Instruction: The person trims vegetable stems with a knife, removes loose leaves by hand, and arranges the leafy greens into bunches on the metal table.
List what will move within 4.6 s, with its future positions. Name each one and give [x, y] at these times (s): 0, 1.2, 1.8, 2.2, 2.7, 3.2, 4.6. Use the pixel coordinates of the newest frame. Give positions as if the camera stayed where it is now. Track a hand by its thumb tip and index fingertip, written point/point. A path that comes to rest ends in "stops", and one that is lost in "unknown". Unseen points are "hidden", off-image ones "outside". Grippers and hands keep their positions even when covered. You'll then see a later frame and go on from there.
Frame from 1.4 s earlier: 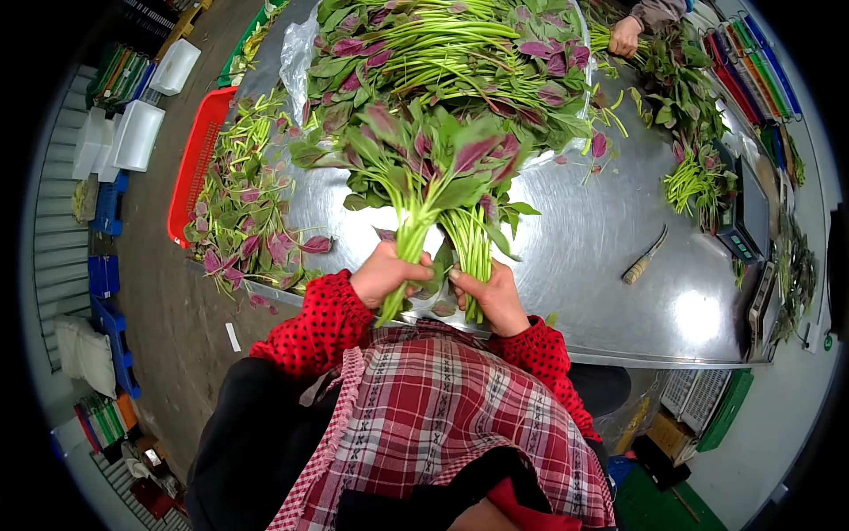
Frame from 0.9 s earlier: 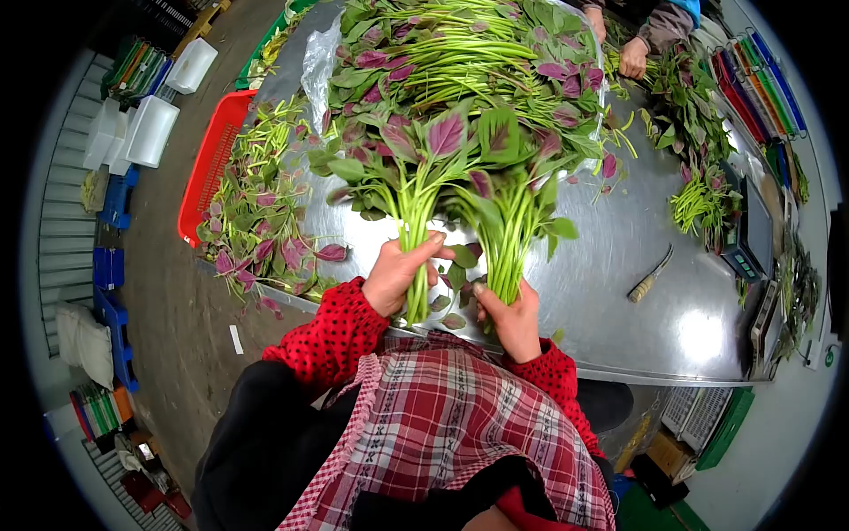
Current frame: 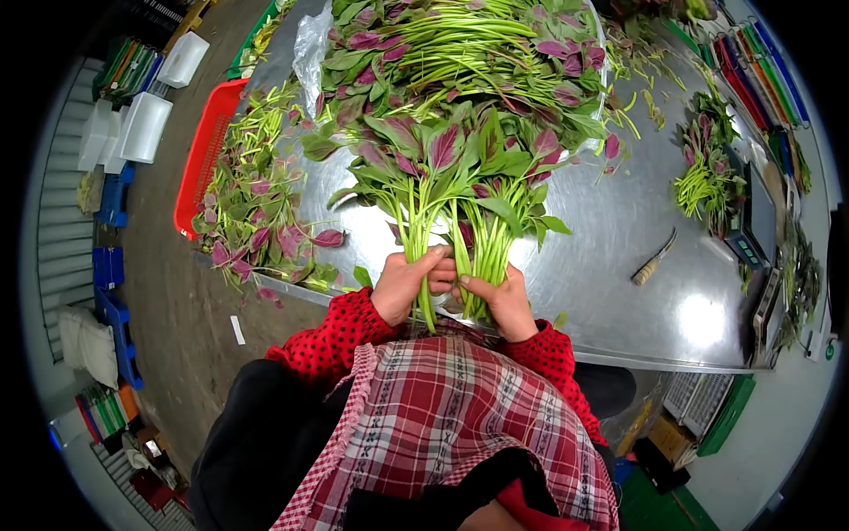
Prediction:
bunch of green and purple amaranth: [455, 206] [598, 165] [505, 206] [500, 209] [493, 222] [488, 209] [481, 222]
left hand: [439, 247]/[450, 251] [399, 127]/[393, 150] [487, 248]/[490, 261] [491, 256]/[493, 269] [496, 297]/[514, 283] [489, 294]/[503, 276] [495, 305]/[500, 277]
right hand: [462, 279]/[464, 257] [569, 241]/[568, 231] [492, 289]/[492, 271] [478, 298]/[487, 275] [462, 311]/[468, 280] [499, 283]/[509, 297] [466, 315]/[469, 283]

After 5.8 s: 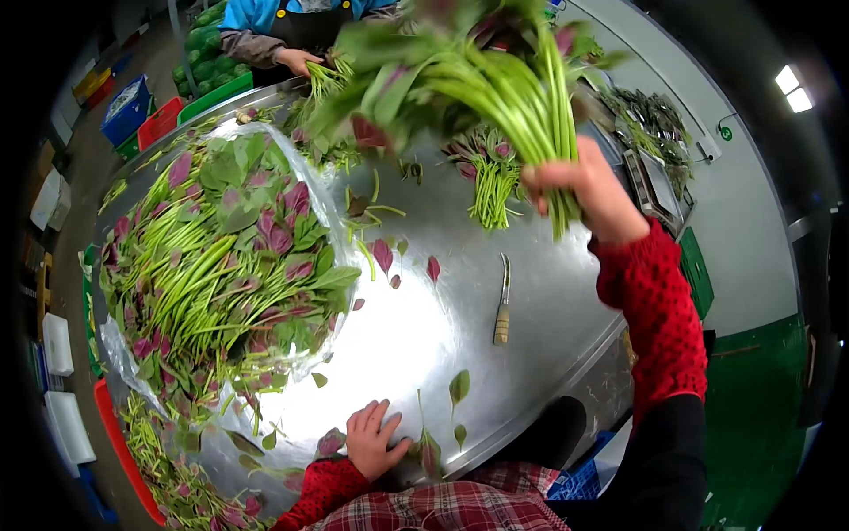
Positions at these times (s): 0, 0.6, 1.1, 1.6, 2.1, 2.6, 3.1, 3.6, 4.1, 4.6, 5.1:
bunch of green and purple amaranth: [484, 80] [481, 155] [485, 172] stops
loose amaranth leaves: [401, 262] [401, 262] [383, 275] [420, 437] [320, 444] [189, 452] [160, 466] hidden hidden hidden hidden
left hand: [405, 443]/[399, 419] [402, 432]/[394, 413] [399, 435]/[402, 424] [403, 443]/[396, 438] [433, 421]/[419, 407] [206, 438]/[196, 429] [195, 486]/[185, 471] [194, 344]/[158, 304] [166, 297]/[141, 246] [172, 302]/[151, 262] [176, 307]/[151, 263]
right hand: [529, 182]/[529, 179] [474, 193]/[497, 184] [381, 294]/[382, 276] [419, 415]/[419, 404] [409, 479]/[404, 470] [370, 504]/[357, 491] [402, 467]/[400, 467] [401, 458]/[400, 460] stops

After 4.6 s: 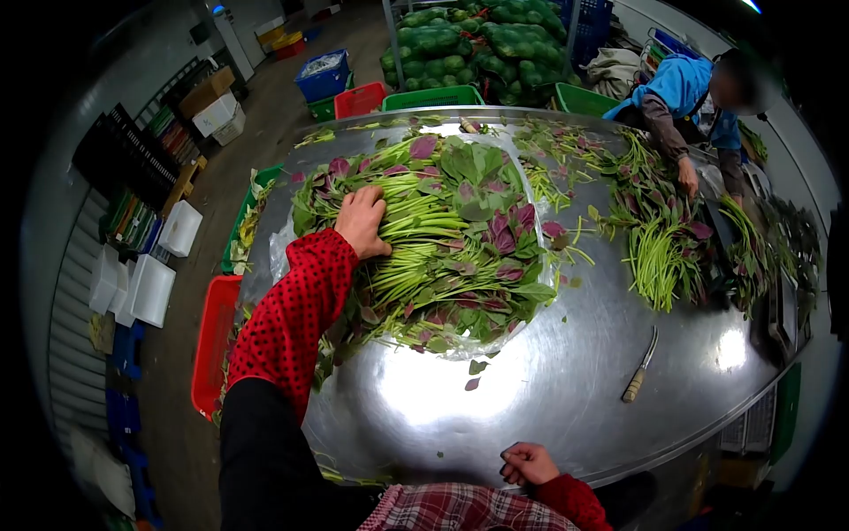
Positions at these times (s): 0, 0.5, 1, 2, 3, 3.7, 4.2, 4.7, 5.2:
bunch of leafy amaranth stems: hidden hidden [363, 258] [420, 377] [442, 422] stops
left hand: [387, 246]/[383, 206] [389, 252]/[385, 206] [380, 268]/[351, 230] [439, 392]/[430, 378] [356, 214]/[369, 179] [361, 211]/[360, 187] [365, 214]/[369, 187] [365, 203]/[364, 185] [353, 207]/[349, 186]

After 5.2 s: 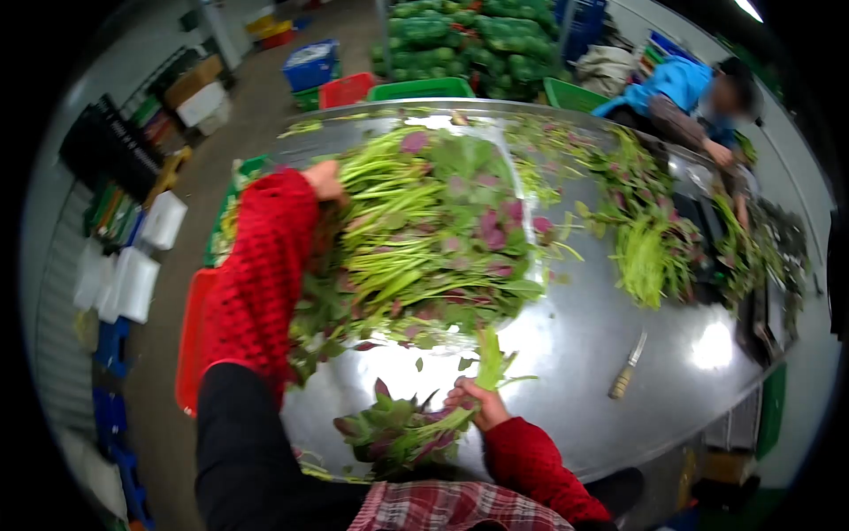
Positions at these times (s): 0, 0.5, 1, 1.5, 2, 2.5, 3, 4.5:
thick handful of amaranth stems: [345, 179] [293, 150] [343, 184] [360, 182] [343, 179] [366, 199] [293, 203] [310, 272]
left hand: [339, 200]/[334, 177] [308, 164]/[309, 151] [336, 204]/[341, 183] [357, 212]/[362, 185] [352, 197]/[349, 175] [355, 221]/[348, 204] [308, 211]/[312, 194] [334, 284]/[321, 256]

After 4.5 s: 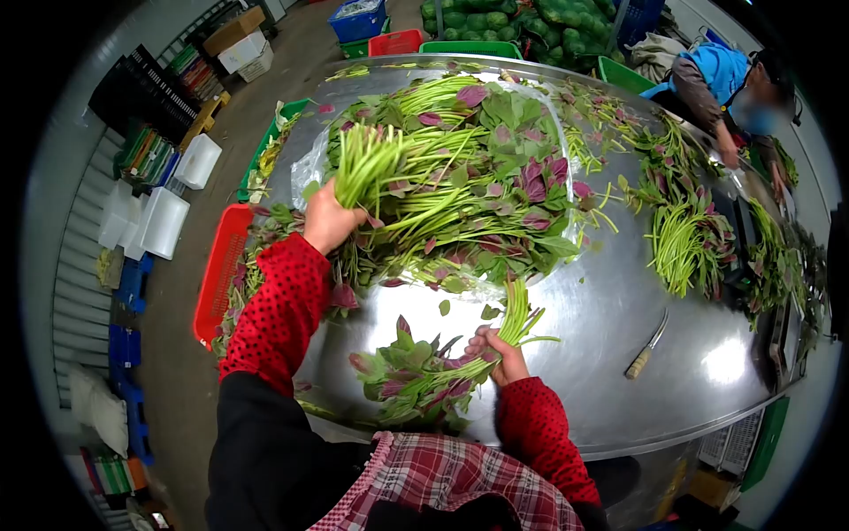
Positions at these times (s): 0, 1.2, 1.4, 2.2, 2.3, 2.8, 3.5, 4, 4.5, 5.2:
bunch of leafy amaranth stems: [444, 372] [414, 277] [415, 288] [416, 367] [412, 354] [414, 354] [430, 398] [404, 378] [417, 352] [423, 357]
thick handful of amaranth stems: [348, 199] [393, 259] [396, 268] [417, 332] [402, 323] hidden hidden hidden hidden hidden
single curved amaranth stem: hidden hidden hidden [504, 315] [527, 315] [516, 318] [427, 322] [398, 369] hidden hidden
left hand: [371, 213]/[361, 185] [421, 282]/[416, 254] [430, 296]/[415, 264] [450, 380]/[454, 361] [439, 382]/[451, 363] [441, 392]/[461, 364] [456, 313]/[483, 316] [454, 428]/[461, 376] [455, 391]/[456, 361] [465, 400]/[478, 370]
right hand: [489, 333]/[481, 332] [453, 253]/[438, 249] [482, 269]/[452, 252] [464, 374]/[438, 358] [452, 378]/[433, 371] [500, 318]/[518, 326] [489, 370]/[499, 341] [468, 370]/[470, 353] [481, 422]/[499, 411] [516, 376]/[519, 369]

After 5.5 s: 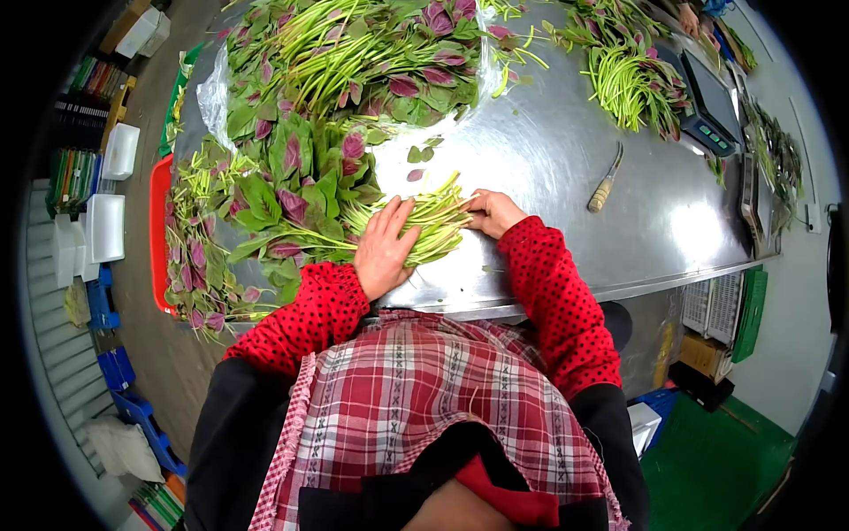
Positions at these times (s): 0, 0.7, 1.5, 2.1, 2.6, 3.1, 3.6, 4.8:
bunch of leafy amaranth stems: [348, 219] [348, 230] [350, 247] [341, 242] [342, 229] [345, 222] [346, 221] [338, 225]
thin amaranth sprig with green leaves: hidden hidden hidden [481, 122] [480, 150] [480, 150] [485, 159] hidden
left hand: [408, 264]/[417, 228] [407, 263]/[415, 242] [408, 269]/[414, 242] [405, 268]/[410, 244] [408, 260]/[415, 219] [413, 264]/[422, 222] [424, 272]/[426, 250] [429, 284]/[432, 232]
right hand: [465, 219]/[458, 210] [426, 211]/[420, 194] [445, 162]/[445, 158] [419, 142]/[413, 135] [434, 226]/[427, 210] [483, 178]/[464, 176] [506, 130]/[497, 115] [415, 205]/[414, 212]

